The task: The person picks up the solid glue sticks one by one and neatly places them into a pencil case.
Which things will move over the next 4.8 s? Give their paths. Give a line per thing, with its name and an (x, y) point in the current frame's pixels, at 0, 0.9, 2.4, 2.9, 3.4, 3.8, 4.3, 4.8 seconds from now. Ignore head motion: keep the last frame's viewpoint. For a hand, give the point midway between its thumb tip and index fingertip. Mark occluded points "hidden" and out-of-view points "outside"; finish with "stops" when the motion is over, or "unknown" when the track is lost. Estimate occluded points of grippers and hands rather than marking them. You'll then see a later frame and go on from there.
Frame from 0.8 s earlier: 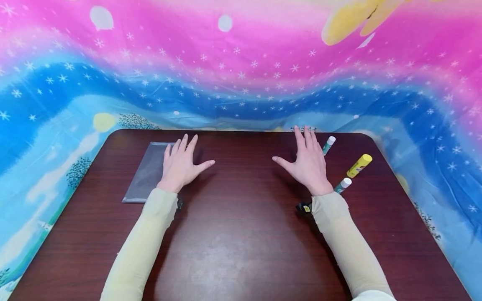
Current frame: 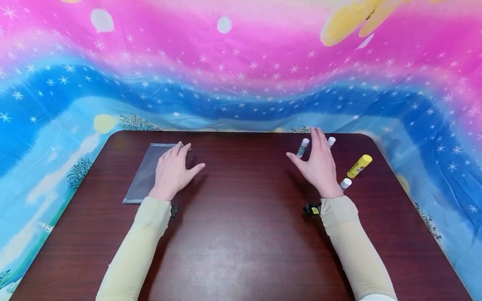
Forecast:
gray mesh pencil case: (151, 172) (151, 172) (154, 173) (155, 173) (162, 172) (169, 171) (182, 166) (196, 164)
left hand: (197, 154) (181, 166) (166, 184) (166, 185) (173, 184) (179, 181) (189, 175) (199, 173)

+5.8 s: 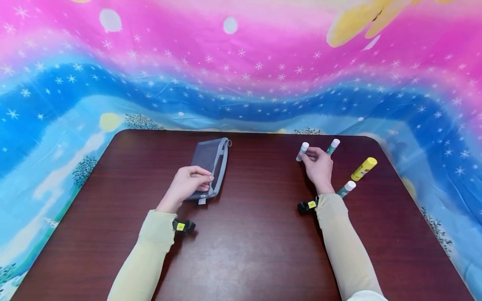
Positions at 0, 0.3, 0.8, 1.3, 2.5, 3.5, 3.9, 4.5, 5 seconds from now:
gray mesh pencil case: (207, 169) (209, 169) (211, 170) (213, 170) (216, 172) (221, 172) stops
white and green glue stick: (302, 152) (302, 150) (301, 146) (299, 143) (287, 142) (282, 145) (275, 149) (269, 152) (262, 149)
left hand: (214, 177) (215, 178) (216, 179) (216, 178) (220, 180) (224, 180) stops
right hand: (307, 151) (306, 149) (305, 144) (303, 141) (291, 141) (286, 143) (279, 146) (273, 148) (266, 146)

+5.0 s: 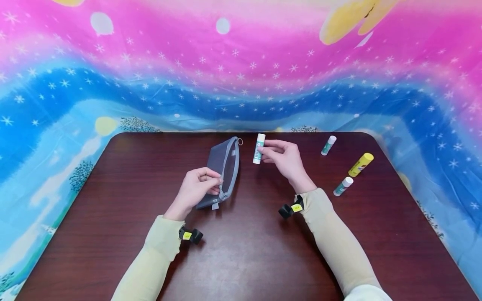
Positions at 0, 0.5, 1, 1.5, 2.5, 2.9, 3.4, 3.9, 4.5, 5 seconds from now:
white and green glue stick: (259, 149) (250, 151) (242, 153) (239, 156) (208, 165) stops
right hand: (263, 145) (253, 148) (245, 150) (242, 152) (244, 150) (248, 148) (254, 145) (263, 143) (277, 142) (285, 143)

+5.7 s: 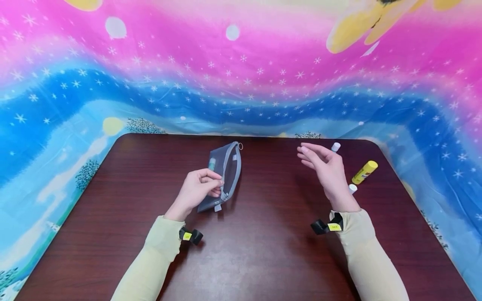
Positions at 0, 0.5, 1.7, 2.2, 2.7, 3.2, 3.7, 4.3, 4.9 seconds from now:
right hand: (306, 147) (318, 148) (347, 154) (354, 158) (359, 165) (358, 174) (357, 179) (350, 184) (348, 190)

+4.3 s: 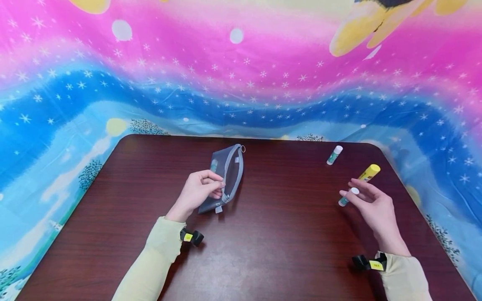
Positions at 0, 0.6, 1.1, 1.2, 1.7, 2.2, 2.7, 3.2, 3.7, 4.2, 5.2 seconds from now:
white and green glue stick: (348, 197) (349, 197) (349, 196) (349, 196) (349, 196) (350, 192) (347, 186) (343, 182) (338, 180) (332, 172) (319, 162)
right hand: (353, 186) (350, 192) (348, 196) (348, 196) (348, 196) (349, 193) (345, 187) (342, 183) (340, 181) (333, 175) (322, 164)

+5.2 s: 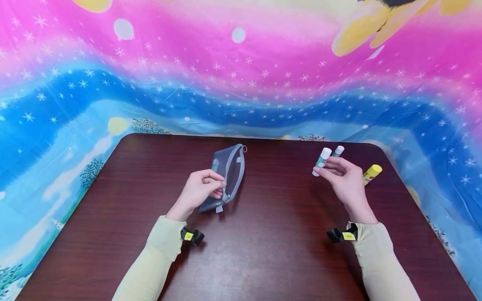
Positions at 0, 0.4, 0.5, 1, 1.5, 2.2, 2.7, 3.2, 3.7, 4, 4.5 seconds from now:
white and green glue stick: (321, 162) (316, 159) (315, 159) (308, 158) (298, 157) (285, 157) (273, 157) (264, 157) (254, 159) (250, 160) (244, 163)
right hand: (323, 164) (318, 161) (317, 162) (310, 160) (300, 159) (286, 158) (275, 158) (266, 158) (257, 159) (252, 161) (246, 163)

